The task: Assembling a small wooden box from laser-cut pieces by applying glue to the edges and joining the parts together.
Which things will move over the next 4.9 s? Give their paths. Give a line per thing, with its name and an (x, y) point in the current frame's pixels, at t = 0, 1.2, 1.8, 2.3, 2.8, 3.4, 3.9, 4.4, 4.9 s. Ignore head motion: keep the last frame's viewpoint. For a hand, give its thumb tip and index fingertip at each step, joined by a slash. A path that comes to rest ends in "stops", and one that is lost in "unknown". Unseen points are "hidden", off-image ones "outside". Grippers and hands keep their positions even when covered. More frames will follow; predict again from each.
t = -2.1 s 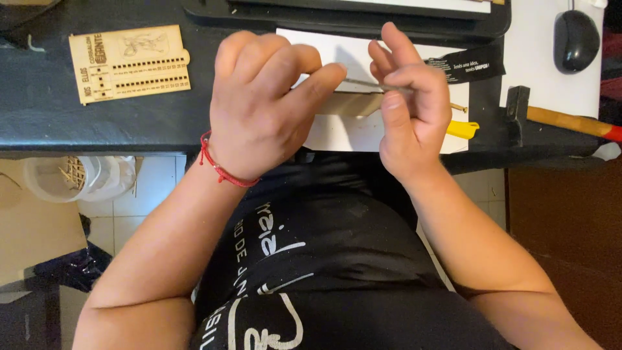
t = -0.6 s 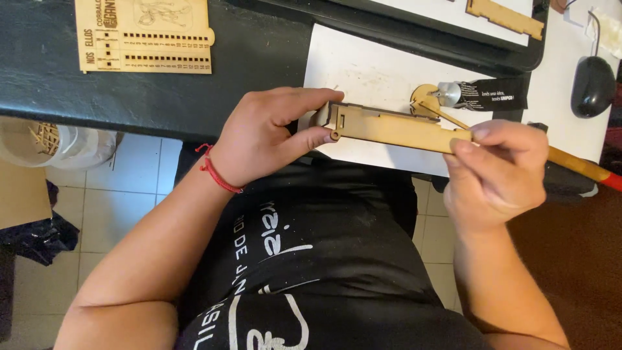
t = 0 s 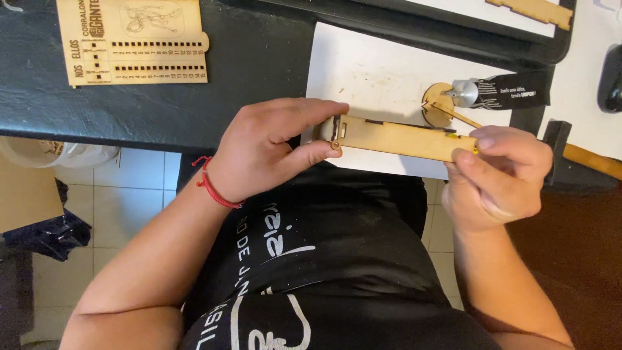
partly assembled wooden box: (400, 138) (393, 140) (390, 140) (394, 140) (390, 137) (372, 132) (368, 128) (368, 132) (369, 136)
left hand: (338, 152)/(342, 111) (337, 156)/(341, 114) (361, 163)/(367, 114) (363, 151)/(368, 120) (360, 146)/(364, 114) (365, 148)/(370, 111) (351, 161)/(354, 103) (362, 141)/(362, 120) (336, 145)/(350, 115)
right hand: (452, 152)/(464, 156) (443, 150)/(449, 157) (437, 145)/(443, 155) (434, 155)/(441, 150) (442, 151)/(437, 142) (388, 134)/(384, 125) (387, 133)/(383, 121) (387, 148)/(383, 128) (386, 148)/(386, 130)

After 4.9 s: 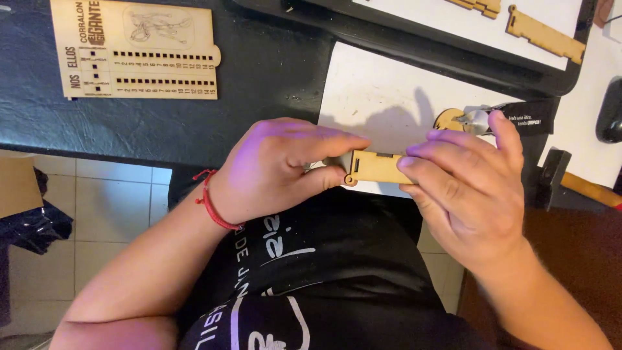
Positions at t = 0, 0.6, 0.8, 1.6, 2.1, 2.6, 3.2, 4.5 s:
partly assembled wooden box: (384, 167) (389, 165) (389, 165) (386, 165) (414, 165) (412, 167) (411, 158) (354, 18)
left hand: (348, 172)/(366, 145) (376, 165)/(388, 132) (375, 161)/(396, 150) (391, 199)/(395, 128) (386, 169)/(383, 153) (386, 173)/(388, 152) (395, 178)/(397, 137) (262, 18)/(306, 10)
right hand: (400, 181)/(402, 162) (404, 174)/(400, 159) (407, 178)/(400, 159) (406, 176)/(401, 160) (434, 194)/(464, 141) (451, 190)/(454, 157) (439, 177)/(459, 138) (396, 201)/(398, 187)

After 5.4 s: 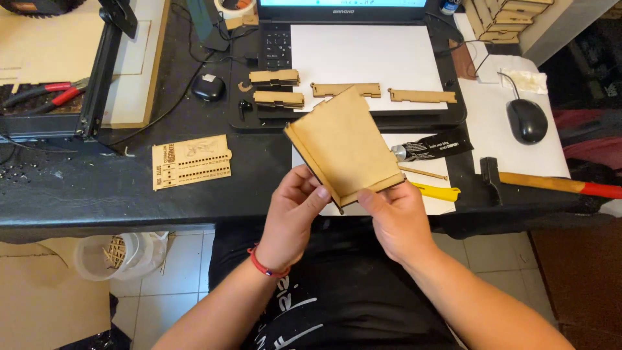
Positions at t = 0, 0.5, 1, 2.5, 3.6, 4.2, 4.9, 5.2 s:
partly assembled wooden box: (345, 148) (343, 147) (346, 153) (336, 162) (338, 179) stops
left hand: (326, 189)/(323, 173) (331, 190)/(328, 175) (316, 175)/(314, 161) (264, 150)/(269, 147) (295, 213)/(297, 209) (306, 274)/(313, 253) (288, 279)/(282, 260) (304, 289)/(293, 286)
right hand: (355, 192)/(359, 170) (361, 196)/(364, 177) (361, 198)/(365, 179) (354, 166)/(363, 161) (341, 196)/(339, 174) (327, 276)/(303, 272) (305, 287)/(288, 277) (295, 327)/(274, 313)

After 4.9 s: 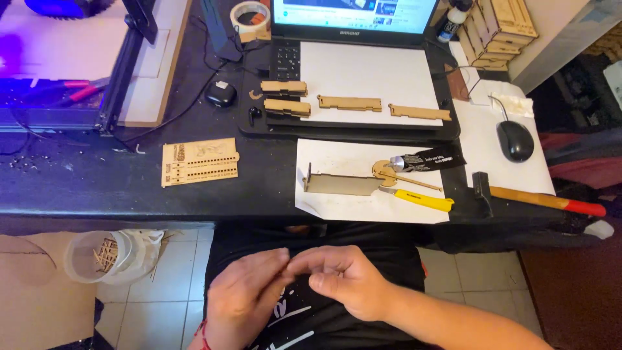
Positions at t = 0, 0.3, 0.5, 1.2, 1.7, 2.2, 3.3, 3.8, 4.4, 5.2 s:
engraved wooden scoreboard lid: (199, 161) (199, 161) (199, 161) (199, 161) (207, 163) (213, 153) (273, 127) (284, 143) (287, 154) (343, 212)
left hand: (291, 274)/(285, 255) (306, 284)/(294, 281) (302, 289)/(296, 279) (217, 184)/(209, 158) (207, 190)/(213, 137) (194, 155)/(178, 137) (265, 117)/(272, 126) (272, 133)/(277, 139) (266, 143)/(274, 148) (261, 169)/(264, 173)
right hand: (308, 279)/(291, 271) (296, 319)/(276, 306) (293, 315)/(271, 308) (302, 272)/(285, 233) (298, 272)/(278, 259) (324, 248)/(313, 238) (330, 154)/(331, 117) (326, 184)/(330, 174) (327, 181)/(331, 175) (330, 182)/(331, 182)

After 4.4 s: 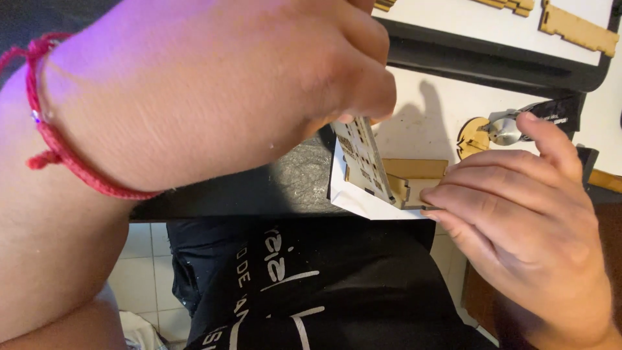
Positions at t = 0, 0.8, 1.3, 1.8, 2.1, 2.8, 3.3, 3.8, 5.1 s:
engraved wooden scoreboard lid: (363, 156) (369, 162) (373, 160) (381, 158) (382, 160) (381, 163) (367, 168) (370, 184) (379, 195)
left hand: (299, 95)/(319, 113) (243, 70)/(250, 79) (258, 83)/(263, 92) (258, 87)/(262, 97) (256, 88)/(259, 99) (254, 91)/(255, 103) (305, 110)/(306, 138) (322, 115)/(318, 149) (427, 181)/(397, 207)
right hand: (418, 205)/(431, 196) (423, 205)/(423, 203) (421, 206)/(422, 205) (424, 207)/(422, 202) (424, 208)/(421, 203) (427, 207)/(422, 200) (417, 200)/(421, 196) (417, 206)/(418, 192) (446, 236)/(462, 219)

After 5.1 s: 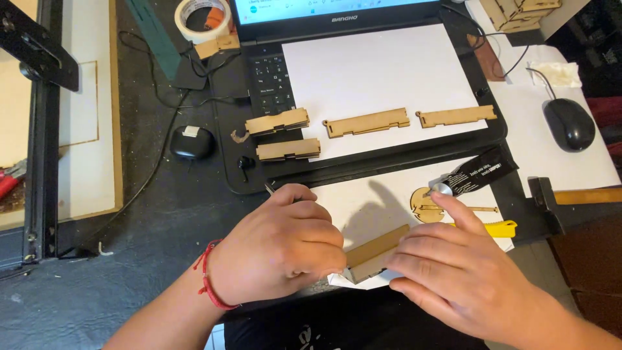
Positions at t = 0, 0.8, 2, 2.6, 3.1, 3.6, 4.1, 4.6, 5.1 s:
engraved wooden scoreboard lid: (335, 267) (302, 226) stops
wooden side strip with hinge hole: (366, 122) (366, 122) (379, 107) (467, 285) (451, 317) (466, 280) (470, 257) stops
thin wooden glue stick: (466, 209) (466, 209) (466, 209) (466, 209) (466, 209) (442, 207) (445, 202) (437, 201) (451, 203)
left hand: (341, 250)/(329, 271) (251, 180)/(246, 183) (196, 141)/(196, 160) (474, 301)/(478, 297) (449, 312)/(441, 322) (461, 290)/(444, 276) (461, 270)/(446, 264) (458, 267)/(445, 264) (456, 267)/(443, 264)
right hand: (389, 284)/(392, 268) (468, 285)/(455, 278) (406, 120)/(398, 96) (487, 297)/(489, 308) (518, 234)/(515, 223) (467, 216)/(461, 206) (481, 208)/(471, 201) (472, 208)/(462, 202) (489, 209)/(473, 210)

